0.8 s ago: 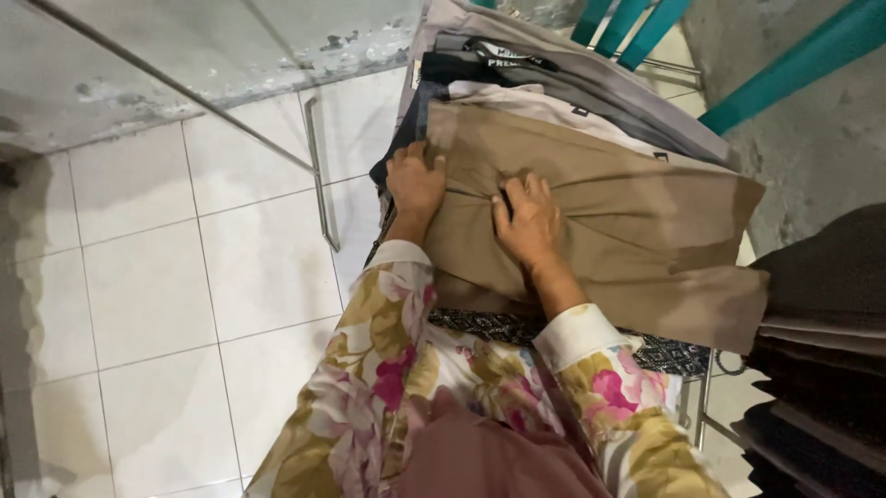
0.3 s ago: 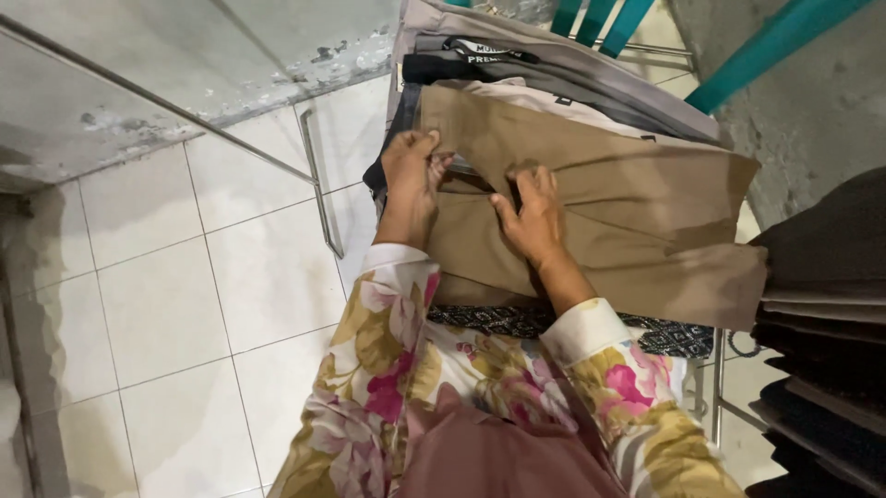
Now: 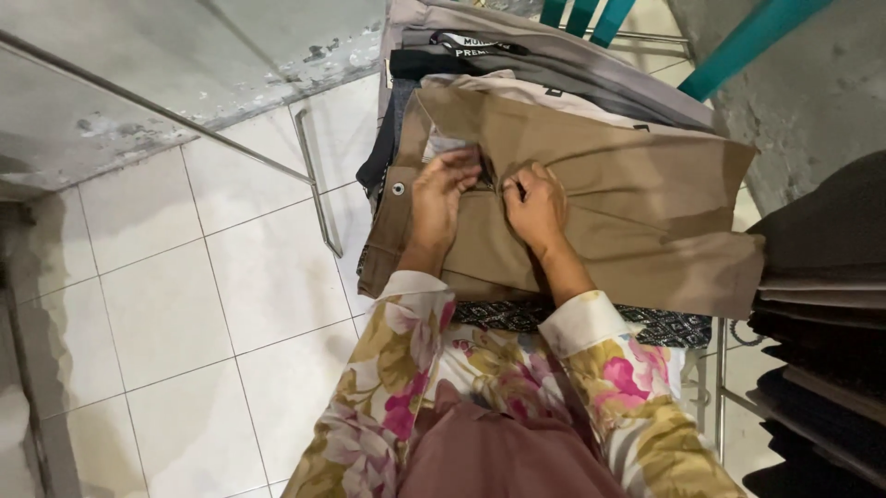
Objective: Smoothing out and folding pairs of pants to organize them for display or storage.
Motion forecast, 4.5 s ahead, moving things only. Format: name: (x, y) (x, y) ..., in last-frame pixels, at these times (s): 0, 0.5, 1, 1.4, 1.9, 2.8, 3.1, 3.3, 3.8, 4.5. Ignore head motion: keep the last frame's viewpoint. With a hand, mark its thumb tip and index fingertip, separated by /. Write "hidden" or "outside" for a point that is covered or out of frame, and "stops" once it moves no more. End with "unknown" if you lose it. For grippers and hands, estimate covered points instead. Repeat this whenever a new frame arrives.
tan shorts: (570, 202) (572, 209) (572, 212) (573, 210) (572, 208) (575, 214) (575, 215) (576, 211) (580, 205) (552, 202)
left hand: (460, 168)/(465, 155) (490, 183)/(483, 185) (488, 197)/(491, 190) (494, 198)/(484, 197) (483, 193)/(471, 188) (418, 182)/(413, 182) (415, 182)/(411, 179) (418, 182)/(415, 176) (411, 137)/(397, 130) (406, 90)/(405, 89)
right hand: (505, 184)/(514, 188) (494, 200)/(506, 192) (500, 194)/(508, 195) (500, 197)/(504, 194) (504, 193)/(503, 179) (504, 195)/(506, 182) (506, 195)/(507, 184) (507, 192)/(508, 181) (542, 201)/(543, 184) (756, 159)/(767, 158)

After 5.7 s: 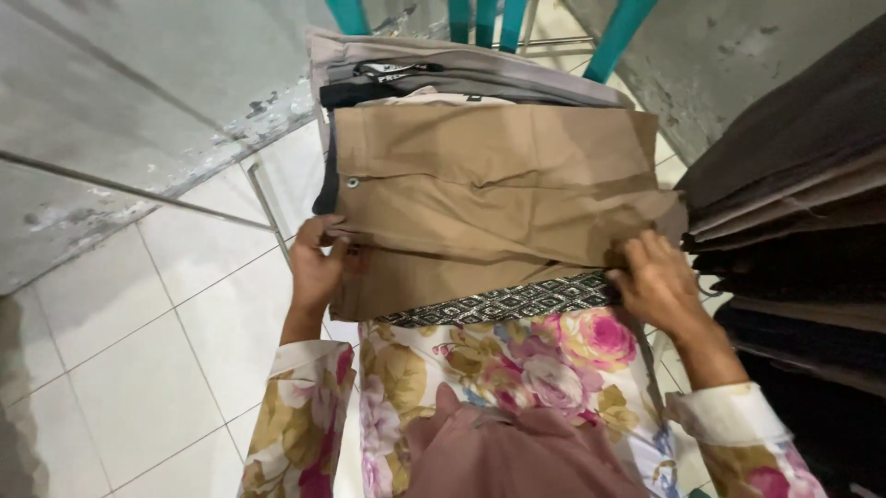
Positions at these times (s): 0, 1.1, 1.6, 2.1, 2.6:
tan shorts: (498, 202) (487, 193) (489, 205) (482, 196) (480, 199)
left hand: (349, 240)/(344, 220) (335, 114)/(331, 111) (342, 112)/(332, 110) (337, 240)/(329, 234) (341, 294)/(318, 284)
right hand: (613, 276)/(629, 259) (638, 150)/(647, 132) (659, 144)/(665, 153) (656, 213)/(670, 198) (653, 231)/(664, 232)

